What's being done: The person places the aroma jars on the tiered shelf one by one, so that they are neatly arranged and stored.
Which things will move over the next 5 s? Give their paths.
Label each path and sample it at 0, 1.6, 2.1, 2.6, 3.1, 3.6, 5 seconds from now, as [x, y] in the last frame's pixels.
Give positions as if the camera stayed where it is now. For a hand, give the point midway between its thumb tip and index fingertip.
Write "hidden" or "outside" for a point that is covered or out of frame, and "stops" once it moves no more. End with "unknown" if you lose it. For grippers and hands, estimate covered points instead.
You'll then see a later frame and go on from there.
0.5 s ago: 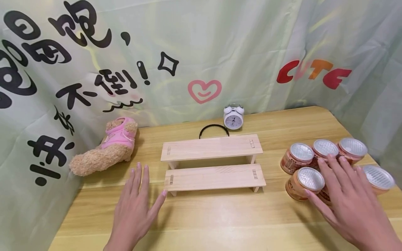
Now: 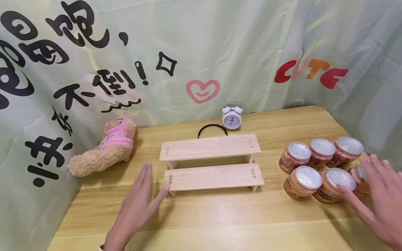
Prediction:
orange aroma jar with silver lid: [361, 179] hidden hidden hidden [262, 124] [202, 132] [179, 139]
left hand: [161, 175] [176, 174] stops

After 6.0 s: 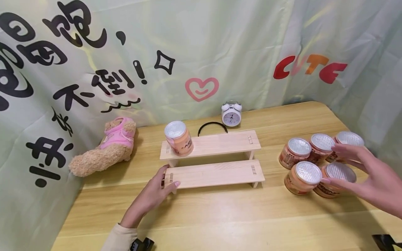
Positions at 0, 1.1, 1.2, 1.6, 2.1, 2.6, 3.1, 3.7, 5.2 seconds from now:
orange aroma jar with silver lid: [335, 180] [347, 173] [350, 167] [334, 140] [259, 129] [220, 131] [205, 133] stops
right hand: [334, 164] [348, 168] [352, 163] [336, 137] [261, 128] [220, 130] [205, 132] [211, 130] [311, 170]

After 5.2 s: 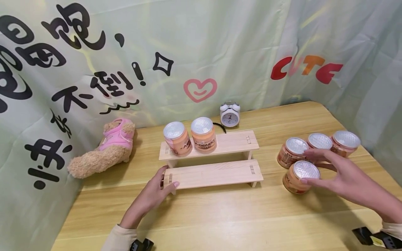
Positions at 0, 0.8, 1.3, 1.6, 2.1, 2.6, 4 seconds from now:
orange aroma jar with silver lid: [301, 177] [301, 177] [295, 173] [292, 160] [265, 136] [240, 131] [230, 130]
right hand: [308, 170] [306, 177] [298, 173] [295, 162] [268, 136] [242, 129] [274, 122]

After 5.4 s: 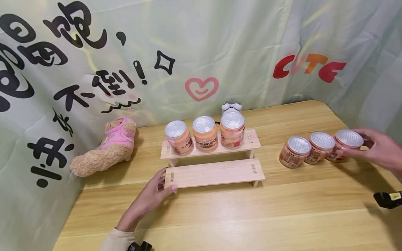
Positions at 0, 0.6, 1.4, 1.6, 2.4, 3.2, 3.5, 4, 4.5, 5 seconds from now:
orange aroma jar with silver lid: [344, 146] [345, 156] [327, 174] [314, 177] [241, 173] [199, 172] [190, 170] [185, 170] stops
right hand: [349, 142] [351, 155] [333, 173] [320, 180] [243, 176] [201, 173] [192, 172] [188, 171] [202, 174] [237, 173]

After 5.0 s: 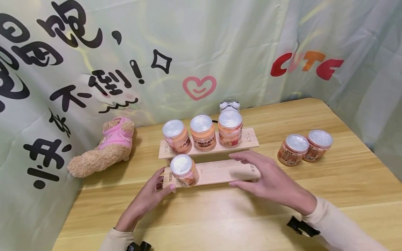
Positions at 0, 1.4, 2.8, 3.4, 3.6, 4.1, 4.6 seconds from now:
orange aroma jar with silver lid: [317, 145] [317, 145] [318, 162] [305, 167] [296, 166] [261, 168] [236, 168]
right hand: [234, 172] [324, 143] [326, 162] [313, 169] [302, 169] [263, 170] [237, 169]

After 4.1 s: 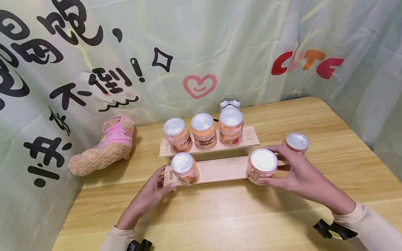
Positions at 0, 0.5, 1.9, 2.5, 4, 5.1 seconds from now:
orange aroma jar with silver lid: [262, 166] [237, 166] [213, 165] stops
right hand: [264, 169] [238, 167] [227, 166] [263, 172] [300, 148] [298, 151]

